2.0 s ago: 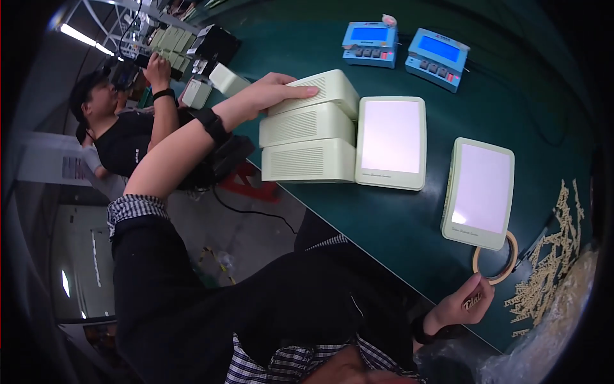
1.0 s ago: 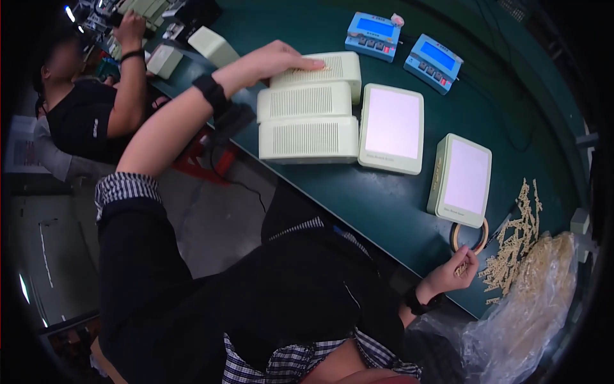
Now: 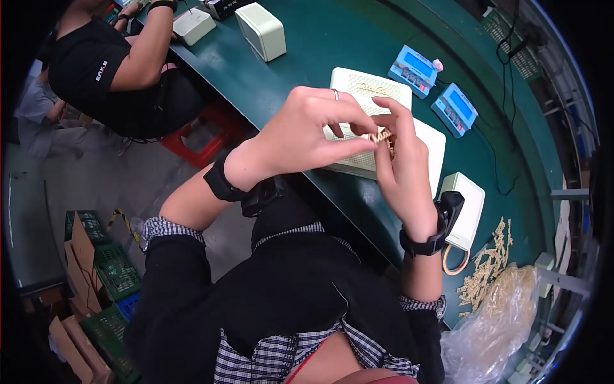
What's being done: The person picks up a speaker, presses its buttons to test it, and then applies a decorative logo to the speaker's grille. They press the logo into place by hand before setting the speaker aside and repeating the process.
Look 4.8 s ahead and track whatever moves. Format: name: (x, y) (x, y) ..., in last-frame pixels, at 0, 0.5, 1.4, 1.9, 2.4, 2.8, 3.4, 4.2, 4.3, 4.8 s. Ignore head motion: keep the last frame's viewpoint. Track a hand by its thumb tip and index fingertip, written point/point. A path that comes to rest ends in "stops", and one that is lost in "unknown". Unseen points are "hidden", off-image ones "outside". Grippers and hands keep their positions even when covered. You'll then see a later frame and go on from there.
gold script logo: (382, 137) (366, 98) (358, 117) (358, 117) (358, 116) (354, 116) (350, 119) (355, 118) stops
small bunch of gold script logos: (391, 145) (400, 123) hidden hidden hidden hidden hidden hidden hidden hidden
left hand: (365, 147)/(376, 130) (355, 99)/(361, 91) (318, 90)/(322, 81) (327, 98)/(326, 89) (332, 101)/(330, 91) (334, 105)/(333, 95) (347, 113)/(328, 80) (357, 113)/(318, 81) (357, 113)/(322, 81) (361, 113)/(328, 84)
right hand: (375, 138)/(376, 101) (371, 111)/(365, 97) (369, 126)/(353, 114) (371, 127)/(353, 115) (370, 126)/(354, 114) (368, 127)/(354, 115) (358, 131)/(354, 118) (361, 111)/(403, 90) (359, 112)/(400, 88) (359, 110)/(394, 85)

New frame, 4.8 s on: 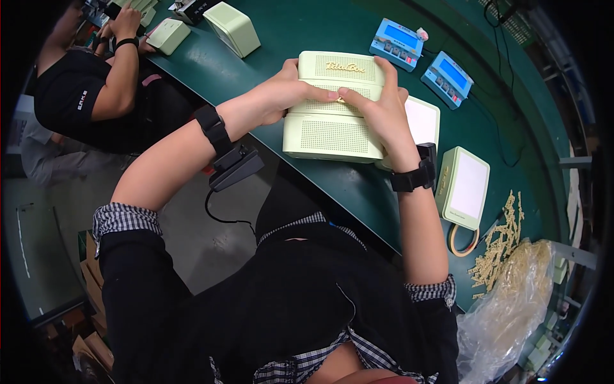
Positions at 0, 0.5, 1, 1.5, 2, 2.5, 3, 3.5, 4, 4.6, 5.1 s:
pale green speaker: (338, 99) (334, 95) (332, 91) (326, 95) (327, 93) (334, 96) stops
gold script logo: (340, 97) (336, 94) (331, 91) (325, 95) (326, 93) (329, 94) (334, 96) stops
gold script logo: hidden hidden hidden hidden hidden (379, 142) (354, 151) (336, 127) (337, 135) stops
left hand: (342, 94)/(307, 70) (337, 94)/(308, 70) (332, 54)/(303, 15) (396, 48)/(367, 31) (400, 48)/(377, 28) (370, 153)/(388, 134) (346, 153)/(345, 139) (299, 101)/(311, 104) (281, 105)/(288, 101) (311, 130)/(305, 109) (321, 140)/(323, 127)
right hand: (340, 92)/(377, 60) (338, 90)/(365, 59) (345, 89)/(376, 54) (345, 95)/(381, 64) (345, 93)/(384, 63) (363, 167)/(407, 84) (341, 164)/(354, 83) (341, 135)/(333, 121) (340, 138)/(337, 129) (341, 139)/(339, 118) (341, 142)/(345, 112)

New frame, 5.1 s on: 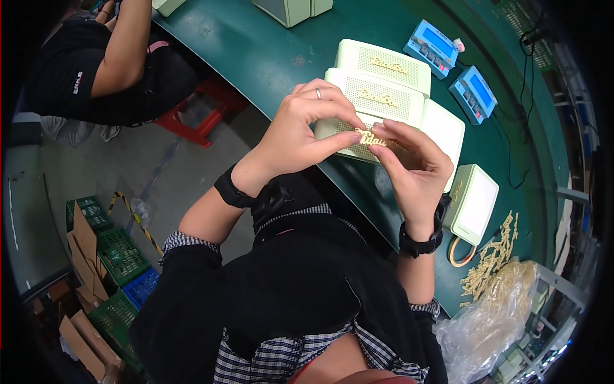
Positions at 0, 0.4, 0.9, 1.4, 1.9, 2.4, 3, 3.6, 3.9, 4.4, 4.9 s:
pale green speaker: (375, 96) (375, 96) (375, 96) (375, 96) (375, 96) (375, 96) (375, 96) (375, 96) (375, 96) (366, 106) (348, 126)
pale green speaker: (363, 137) (363, 137) (363, 137) (363, 137) (363, 137) (362, 137) (366, 137) (359, 134) (355, 134) (350, 177) (402, 231)
gold script logo: (371, 139) (372, 127) (370, 137) (364, 134) (365, 137) (370, 142) (372, 136) (366, 133) (359, 133) (348, 188) hidden
left hand: (353, 140)/(357, 127) (353, 137)/(354, 128) (327, 132)/(320, 119) (314, 118)/(306, 105) (325, 119)/(317, 100) (359, 133)/(321, 73) (366, 134)/(314, 57) (362, 133)/(317, 60) (361, 127)/(303, 66) (331, 113)/(324, 64) (302, 148)/(317, 110)
right hand: (374, 147)/(384, 117) (427, 150)/(429, 121) (383, 146)/(377, 130) (382, 146)/(368, 126) (385, 150)/(368, 133) (387, 156)/(387, 130) (378, 129)/(420, 106) (377, 130)/(414, 104) (374, 135)/(412, 102) (375, 212)/(398, 191) (404, 261)/(437, 238)

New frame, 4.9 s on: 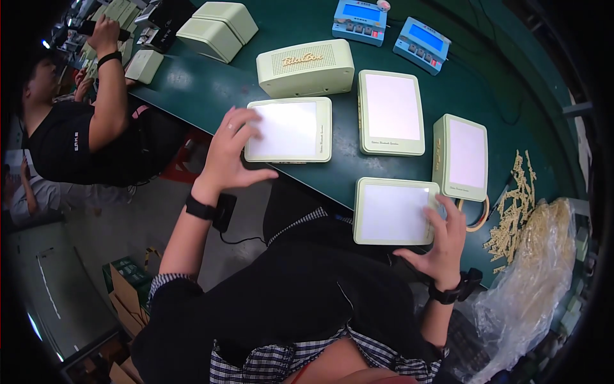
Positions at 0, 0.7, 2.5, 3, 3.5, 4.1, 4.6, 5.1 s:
pale green speaker: (305, 68) (305, 68) (290, 72) stops
pale green speaker: (289, 130) (295, 140) (297, 148) stops
pale green speaker: (396, 211) (390, 210) (415, 188) stops
pale green speaker: (391, 112) (391, 112) (389, 105) (386, 105) (374, 104) (366, 100) (363, 97) (367, 101)
left hand: (268, 163)/(261, 126) (284, 166)/(303, 112) (277, 101)/(279, 62) (284, 98)/(292, 47) stops
right hand: (406, 242)/(428, 207) (397, 244)/(393, 175) (396, 124)/(434, 109) (383, 133)/(406, 113) (377, 135)/(400, 105) (379, 129)/(406, 92) (352, 135)/(359, 97) (363, 140)/(408, 103)

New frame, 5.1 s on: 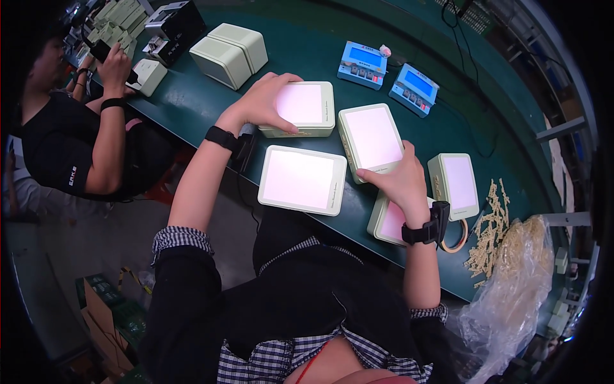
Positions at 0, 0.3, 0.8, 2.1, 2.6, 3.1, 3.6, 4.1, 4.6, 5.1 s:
pale green speaker: (299, 108) (302, 105) (300, 105) (299, 104) (299, 104) (300, 103) (303, 105) (307, 81) stops
pale green speaker: (302, 180) (302, 180) (302, 180) (302, 180) (302, 180) (302, 180) (302, 180) (309, 178) (319, 136) (313, 124)
pale green speaker: (371, 141) (388, 135) (390, 133) (388, 133) (388, 131) (388, 130) (380, 137) (380, 135) (491, 171) (523, 278)
pale green speaker: (454, 185) (454, 185) (454, 185) (454, 185) (454, 185) (454, 185) (454, 185) (454, 185) (454, 185) (470, 190)
left hand: (294, 129)/(299, 81) (296, 127)/(299, 79) (293, 125)/(297, 77) (293, 123)/(295, 76) (294, 123)/(296, 76) (296, 123)/(295, 76) (302, 130)/(297, 76) (309, 205)/(319, 137) (315, 159)/(330, 102) (448, 204)/(456, 147)
right hand: (361, 174)/(400, 142) (387, 164)/(410, 130) (407, 162)/(407, 139) (407, 158)/(410, 141) (406, 160)/(410, 143) (398, 160)/(401, 133) (399, 156)/(402, 130) (394, 146)/(402, 133) (490, 195)/(503, 196) (500, 297)/(505, 303)

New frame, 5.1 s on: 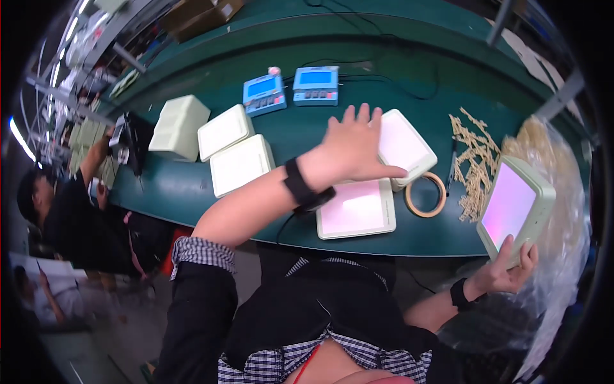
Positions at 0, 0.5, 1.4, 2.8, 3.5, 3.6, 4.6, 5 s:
pale green speaker: (515, 209) (519, 236) (499, 125) (428, 60) stops
pale green speaker: (403, 147) (356, 120) (342, 129) (331, 128) (333, 131) (338, 133) (451, 180) (462, 187)
left hand: (393, 174)/(374, 113) (326, 142)/(359, 111) (324, 156)/(345, 125) (330, 160)/(354, 123) (333, 163)/(325, 100) (334, 167)/(319, 101) (272, 148)/(249, 116) (193, 108)/(163, 119)
right hand: (514, 240)/(524, 244) (501, 259)/(509, 263) (506, 132)/(526, 121) (452, 240)/(460, 198) (378, 170)/(391, 140) (371, 172)/(386, 138) (485, 198)/(474, 166) (494, 208)/(483, 176)

